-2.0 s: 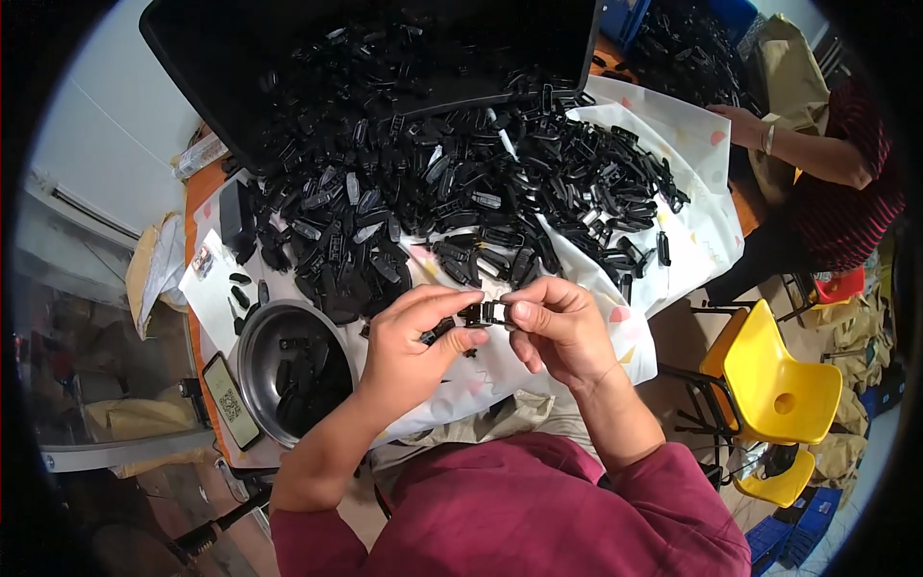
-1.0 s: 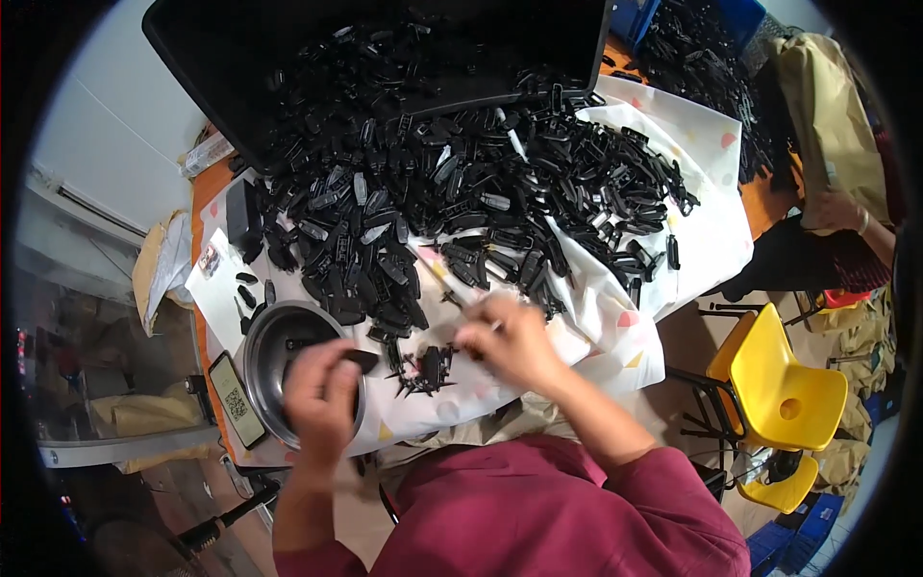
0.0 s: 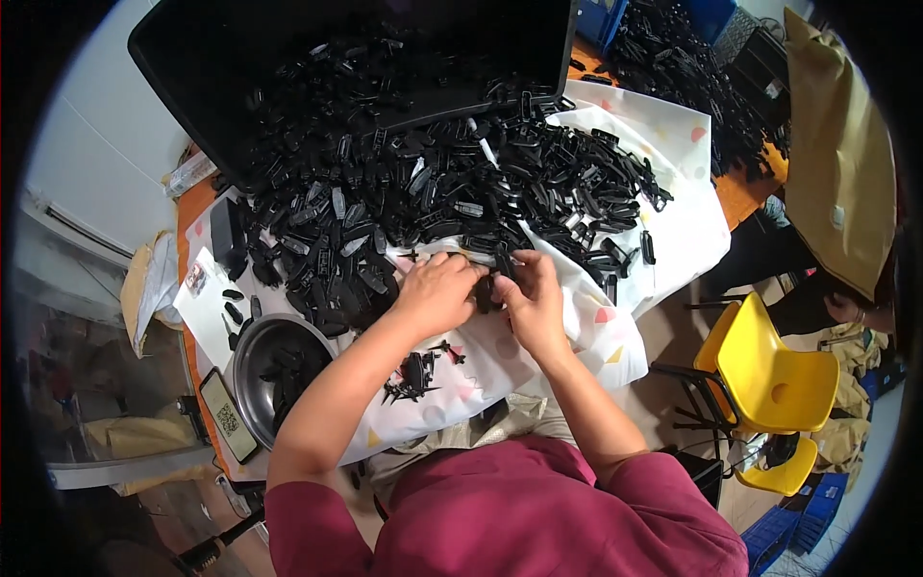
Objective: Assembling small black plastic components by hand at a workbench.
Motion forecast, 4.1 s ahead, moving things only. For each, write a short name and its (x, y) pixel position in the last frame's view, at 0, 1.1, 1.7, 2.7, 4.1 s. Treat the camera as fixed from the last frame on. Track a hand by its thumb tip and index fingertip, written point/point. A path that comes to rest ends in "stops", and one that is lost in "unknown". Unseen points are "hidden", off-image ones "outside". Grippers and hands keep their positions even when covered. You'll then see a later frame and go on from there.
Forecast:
black plastic clip body: hidden (458, 306) (464, 328) hidden hidden
black plastic clip frame: (503, 264) (487, 308) hidden hidden hidden
black plastic clip body: hidden hidden hidden (441, 287) (473, 323)
left hand: (471, 299)/(474, 273) (458, 320)/(451, 285) (444, 319)/(452, 306) (448, 300)/(448, 267) (450, 317)/(459, 303)
right hand: (501, 277)/(511, 261) (510, 319)/(498, 290) (467, 346)/(468, 327) (471, 278)/(474, 262) (473, 350)/(478, 320)

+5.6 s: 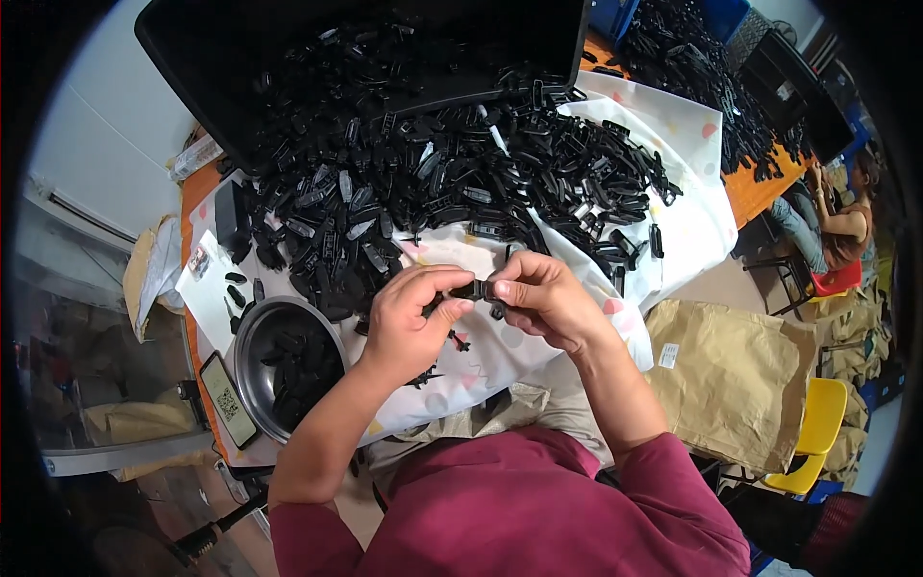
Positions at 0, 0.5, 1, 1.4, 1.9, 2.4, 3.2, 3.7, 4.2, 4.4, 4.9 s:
black plastic clip body: (463, 290) (476, 294) (405, 392) hidden hidden hidden hidden hidden hidden hidden hidden
black plastic clip body: hidden hidden hidden hidden hidden (441, 289) (446, 304) (449, 311) hidden hidden hidden
black plastic clip frame: hidden hidden hidden hidden (465, 319) (469, 283) hidden hidden hidden hidden hidden
black plastic clip body: hidden hidden hidden hidden hidden hidden hidden hidden (401, 253) (448, 273) (460, 297)
black plastic clip frame: hidden hidden hidden hidden hidden hidden hidden hidden (509, 273) (482, 268) (481, 295)
left hand: (467, 305)/(464, 282) (472, 302)/(469, 278) (384, 397)/(397, 375) (318, 347)/(304, 327) (367, 297)/(357, 293) (456, 308)/(432, 291) (457, 328)/(455, 299) (432, 288)/(440, 280) (402, 263)/(389, 248) (438, 269)/(449, 259) (465, 320)/(459, 282)
right hand: (497, 283)/(503, 287) (485, 304)/(496, 280) (418, 410)/(420, 392) (512, 319)/(501, 306) (473, 337)/(475, 316) (473, 304)/(469, 271) (498, 331)/(476, 307) (470, 319)/(481, 300) (511, 282)/(514, 263) (479, 289)/(485, 260) (498, 286)/(484, 273)

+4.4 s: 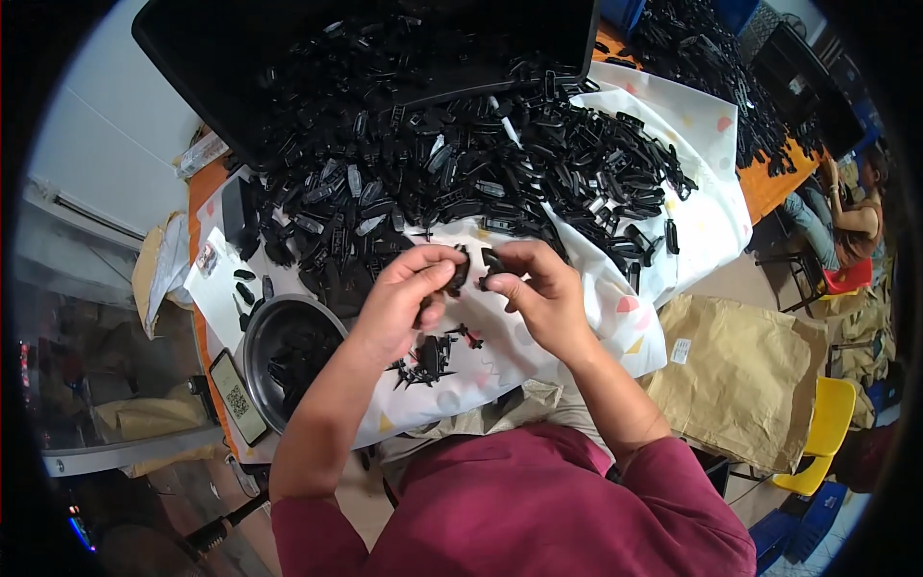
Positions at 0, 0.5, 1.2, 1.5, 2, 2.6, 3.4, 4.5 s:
black plastic clip body: (459, 270) (470, 295) (476, 312) (481, 299) (482, 319) hidden hidden hidden
black plastic clip frame: (493, 264) (492, 293) (501, 312) hidden hidden hidden hidden hidden
black plastic clip body: hidden hidden hidden hidden hidden (358, 292) (441, 285) (482, 305)
left hand: (448, 266)/(460, 255) (476, 318)/(470, 280) (475, 323)/(477, 294) (469, 308)/(469, 280) (464, 319)/(467, 295) (355, 261)/(357, 248) (440, 289)/(445, 273) (486, 323)/(480, 297)
right hand: (490, 285)/(496, 256) (510, 284)/(495, 270) (511, 297)/(508, 308) (487, 311)/(499, 283) (482, 332)/(487, 287) (496, 285)/(497, 271) (521, 309)/(532, 293) (510, 297)/(509, 272)

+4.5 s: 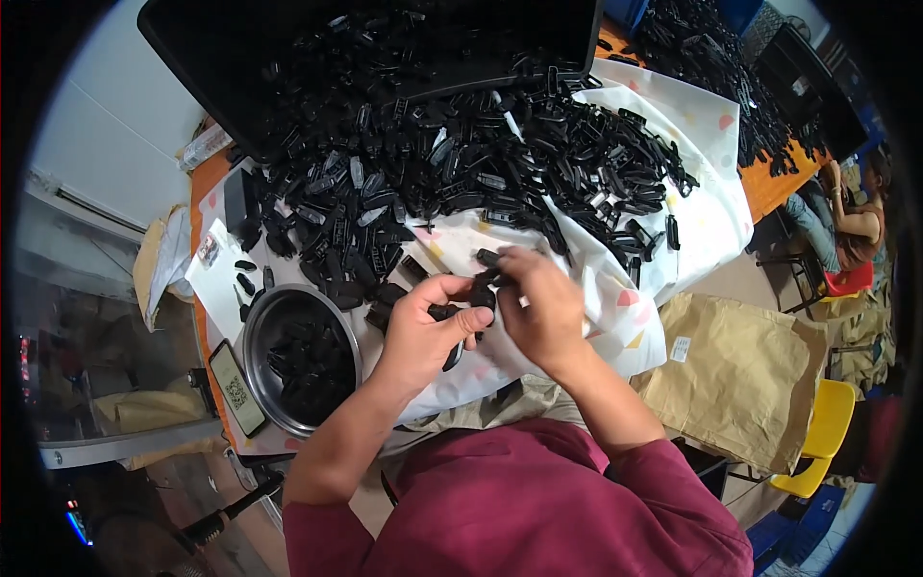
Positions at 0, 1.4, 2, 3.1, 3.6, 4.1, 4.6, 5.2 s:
black plastic clip body: (482, 294) (461, 334) hidden hidden hidden hidden hidden hidden
black plastic clip body: (489, 258) (489, 258) (489, 258) (471, 303) (491, 302) hidden hidden hidden
black plastic clip frame: hidden (542, 268) (544, 263) (496, 297) hidden hidden hidden hidden
black plastic clip frame: hidden hidden hidden hidden hidden hidden (465, 286) (502, 317)
left hand: (485, 312)/(480, 287) (439, 333)/(455, 311) (379, 309)/(367, 285) (476, 324)/(475, 286) (477, 310)/(474, 283) (428, 324)/(416, 320) (472, 332)/(460, 308) (483, 344)/(471, 308)
right hand: (510, 287)/(509, 262) (473, 353)/(476, 333) (551, 278)/(553, 251) (516, 283)/(508, 285) (494, 304)/(500, 295) (539, 227)/(545, 217) (478, 297)/(479, 279) (513, 330)/(504, 302)

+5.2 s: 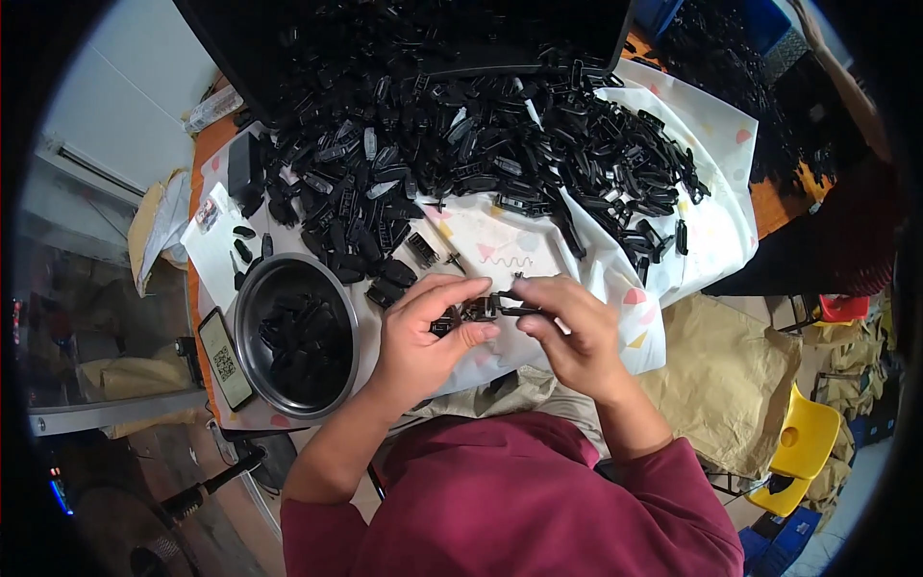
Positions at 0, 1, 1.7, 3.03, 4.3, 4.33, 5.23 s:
black plastic clip body: (475, 309) (497, 293) hidden hidden hidden hidden hidden
black plastic clip body: hidden hidden (496, 233) (483, 261) (496, 278) (496, 284) hidden
black plastic clip frame: hidden hidden (541, 192) (551, 220) (523, 280) (523, 284) hidden
left hand: (492, 331)/(483, 293) (469, 273)/(487, 268) (489, 240)/(492, 213) (494, 280)/(492, 250) (498, 300)/(496, 267) (498, 301)/(497, 269) (315, 315)/(303, 301)
right hand: (524, 319)/(519, 290) (497, 313)/(501, 299) (532, 217)/(539, 188) (529, 244)/(537, 199) (529, 275)/(532, 276) (529, 276)/(533, 277) (550, 204)/(560, 191)

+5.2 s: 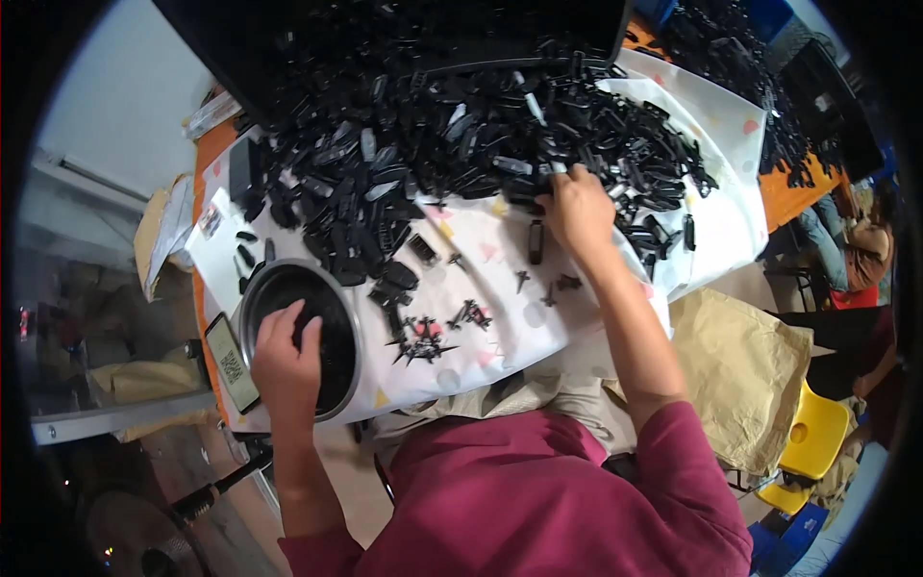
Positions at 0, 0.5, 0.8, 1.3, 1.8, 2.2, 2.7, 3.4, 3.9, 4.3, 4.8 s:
black plastic clip frame: hidden (531, 233) (517, 242) (504, 277) (501, 294) hidden hidden hidden hidden hidden hidden
black plastic clip body: hidden hidden hidden hidden hidden hidden (490, 195) (499, 230) (505, 271) (503, 266) (506, 240)
black plastic clip frame: (535, 241) (535, 241) (535, 241) (535, 241) (535, 241) (535, 241) (531, 243) (528, 229) (539, 274) (534, 271) hidden
left hand: (315, 323)/(302, 309) (433, 254)/(408, 247) (425, 246)/(420, 232) (463, 280)/(473, 269) (453, 294)/(461, 277) (474, 296)/(487, 270) (496, 193)/(488, 184) (506, 245)/(499, 215) (503, 284)/(505, 254) (500, 281)/(497, 252) (478, 217)/(485, 219)
right hand: (549, 201)/(558, 187) (521, 236)/(525, 215) (521, 242)/(522, 235) (512, 264)/(510, 269) (503, 285)/(510, 292) (495, 291)/(502, 274) (530, 235)/(543, 224) (533, 227)/(521, 213) (550, 262)/(546, 266) (530, 262)/(530, 271) (520, 258)/(525, 253)

